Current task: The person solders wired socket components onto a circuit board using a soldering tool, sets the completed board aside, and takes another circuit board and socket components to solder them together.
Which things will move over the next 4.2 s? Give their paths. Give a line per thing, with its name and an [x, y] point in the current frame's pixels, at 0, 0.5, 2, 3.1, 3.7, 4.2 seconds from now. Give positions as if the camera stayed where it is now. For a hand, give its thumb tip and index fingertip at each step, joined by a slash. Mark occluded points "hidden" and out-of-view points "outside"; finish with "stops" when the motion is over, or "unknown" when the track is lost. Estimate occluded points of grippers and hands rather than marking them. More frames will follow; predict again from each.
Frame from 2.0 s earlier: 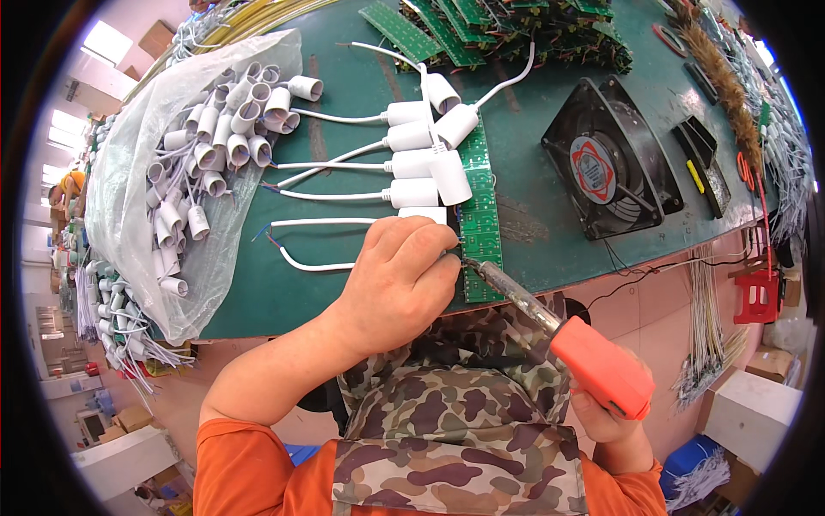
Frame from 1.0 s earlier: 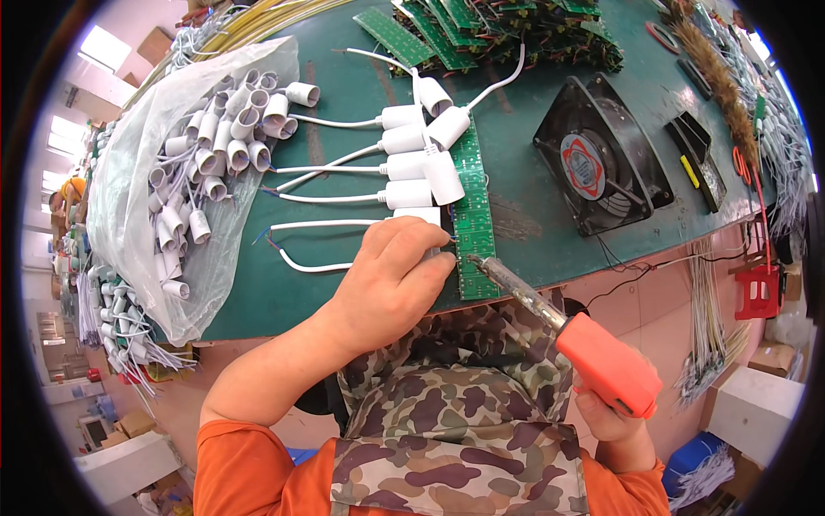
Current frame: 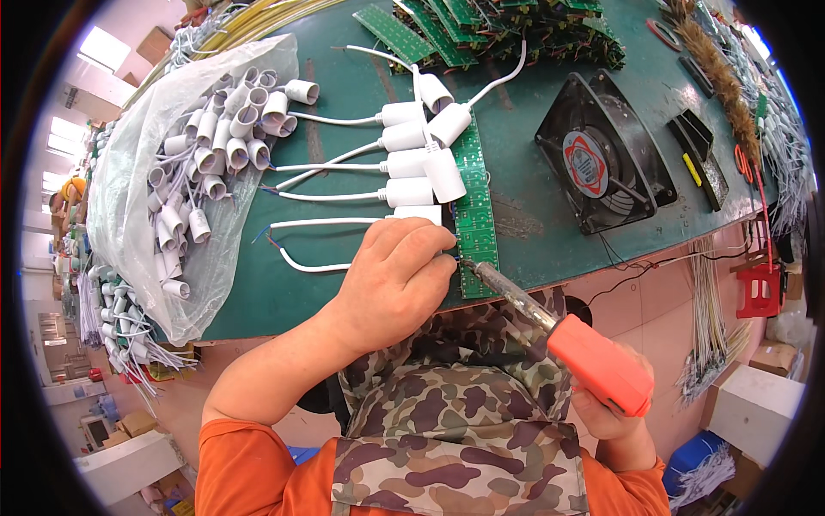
orange soldering gun: [576, 344] [571, 349] [627, 323] [591, 345] stops
white wired socket: hidden hidden [231, 235] [377, 270] [391, 282] [411, 281]
left hand: [437, 280]/[443, 264] [435, 274]/[450, 264] [232, 243]/[233, 217] [400, 291]/[389, 279] [403, 303]/[407, 301] [435, 288]/[442, 286]
right hand: [560, 395]/[589, 345] [565, 396]/[586, 351] [612, 375]/[620, 336] [567, 405]/[579, 366] stops

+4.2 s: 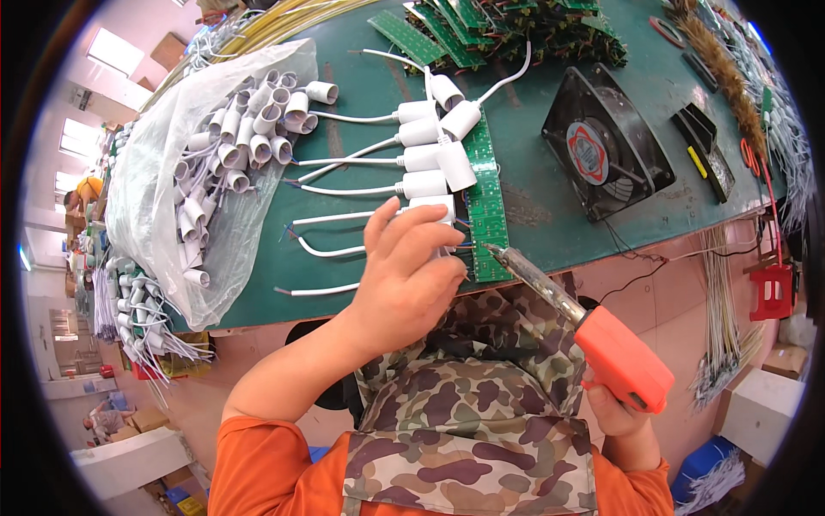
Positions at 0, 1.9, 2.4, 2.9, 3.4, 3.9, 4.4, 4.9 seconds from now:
orange soldering gun: [602, 337] [611, 342] [603, 340] [600, 338] [599, 338] [597, 342] [585, 344] [618, 350]
right hand: [579, 396]/[590, 358] [584, 400]/[603, 354] [580, 394]/[599, 353] [578, 395]/[608, 345] [578, 397]/[608, 344] [577, 398]/[606, 347] [572, 395]/[598, 346] [585, 405]/[611, 356]

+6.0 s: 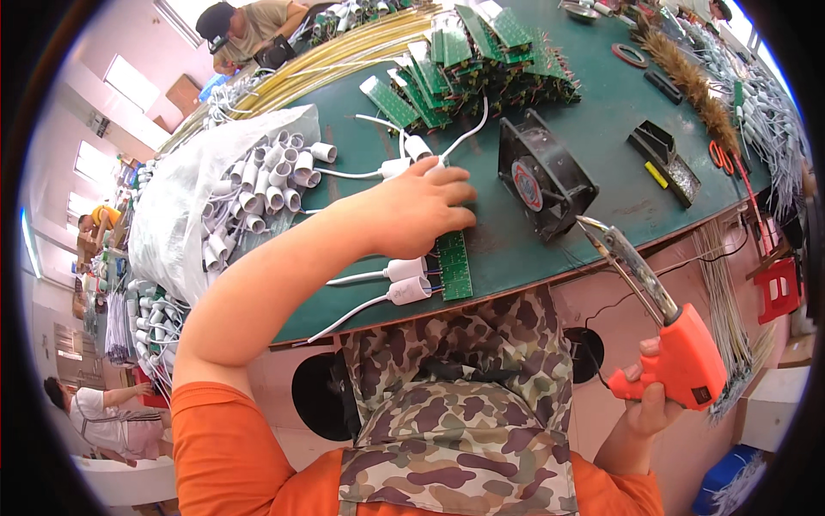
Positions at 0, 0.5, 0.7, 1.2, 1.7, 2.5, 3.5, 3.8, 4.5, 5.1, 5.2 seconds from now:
orange soldering gun: [683, 341] [700, 337] [727, 350] [728, 301] [676, 244] [626, 215] [621, 216] [634, 233] [580, 227] [624, 249] [648, 231]
green circuit board with sockets: [451, 235] [396, 238] [328, 213] [80, 297] [146, 310] [152, 324] [144, 320] [147, 300] [139, 309] stops
white wired socket: [406, 268] [378, 289] hidden hidden hidden hidden hidden hidden hidden hidden hidden
white wired socket: [410, 290] [386, 312] hidden hidden hidden hidden hidden hidden hidden hidden hidden
plastic bag of sockets: [217, 200] [217, 200] [217, 200] [217, 200] [217, 200] [243, 210] [219, 190] stops
left hand: [428, 227]/[468, 213] [371, 235]/[400, 217] [274, 216]/[274, 185] [72, 288]/[68, 269] [139, 300]/[133, 296] [162, 249]/[162, 259] [183, 330]/[157, 310] [173, 316]/[169, 295] [409, 311]/[430, 313] [558, 365]/[567, 365] [505, 385]/[507, 386]
right hand: [651, 393]/[665, 345] [672, 381]/[685, 344] [702, 374]/[732, 335] [714, 327]/[726, 280] [641, 296]/[650, 255] [597, 281]/[621, 220] [603, 290]/[634, 210] [603, 295]/[628, 222] [594, 295]/[537, 257] [627, 321]/[582, 272] [661, 286]/[600, 258]

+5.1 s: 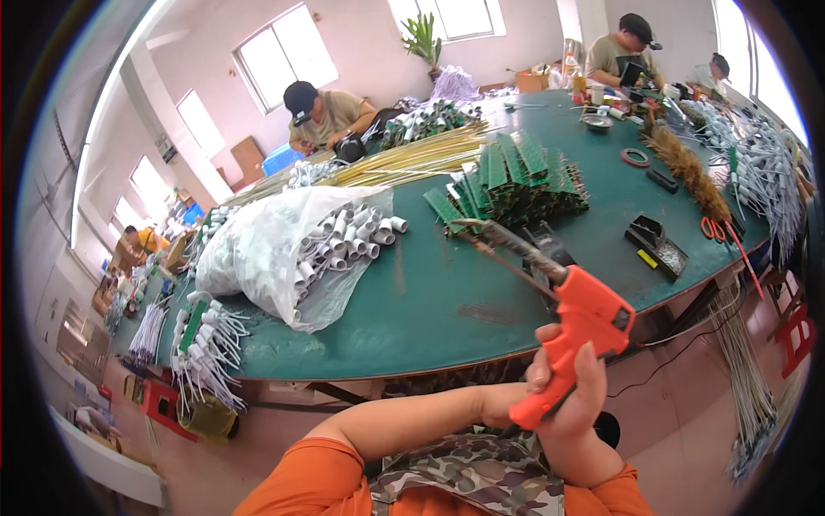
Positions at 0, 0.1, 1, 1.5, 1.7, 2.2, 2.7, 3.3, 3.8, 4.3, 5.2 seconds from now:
orange soldering gun: [584, 301] [607, 290] [625, 302] [612, 309] [602, 305] [601, 296] [614, 308] [607, 311] [577, 356] [571, 348] [529, 315]
green circuit board: [446, 212] [446, 212] [443, 221] [456, 301] [456, 301] [456, 301] [456, 301] [456, 301] [456, 301] [459, 304] [463, 321]
white wired socket: hidden hidden hidden hidden hidden hidden [355, 261] [338, 235] [425, 335] [431, 269] [418, 283]
left hand: [556, 406]/[566, 411] [513, 418]/[515, 423] [438, 228]/[452, 218] [425, 293]/[436, 281] [365, 218]/[356, 211] [373, 231]/[367, 228] [352, 265]/[357, 253] [346, 248]/[339, 219] [435, 349]/[441, 336] [445, 270]/[442, 267] [429, 289]/[430, 280]
right hand: [589, 344]/[560, 320] [618, 325]/[576, 314] [619, 339]/[610, 317] [608, 344]/[599, 322] [599, 340]/[587, 323] [598, 332]/[587, 316] [608, 344]/[599, 325] [598, 343]/[598, 321] [562, 393]/[567, 368] [559, 384]/[564, 357] [513, 358]/[515, 333]

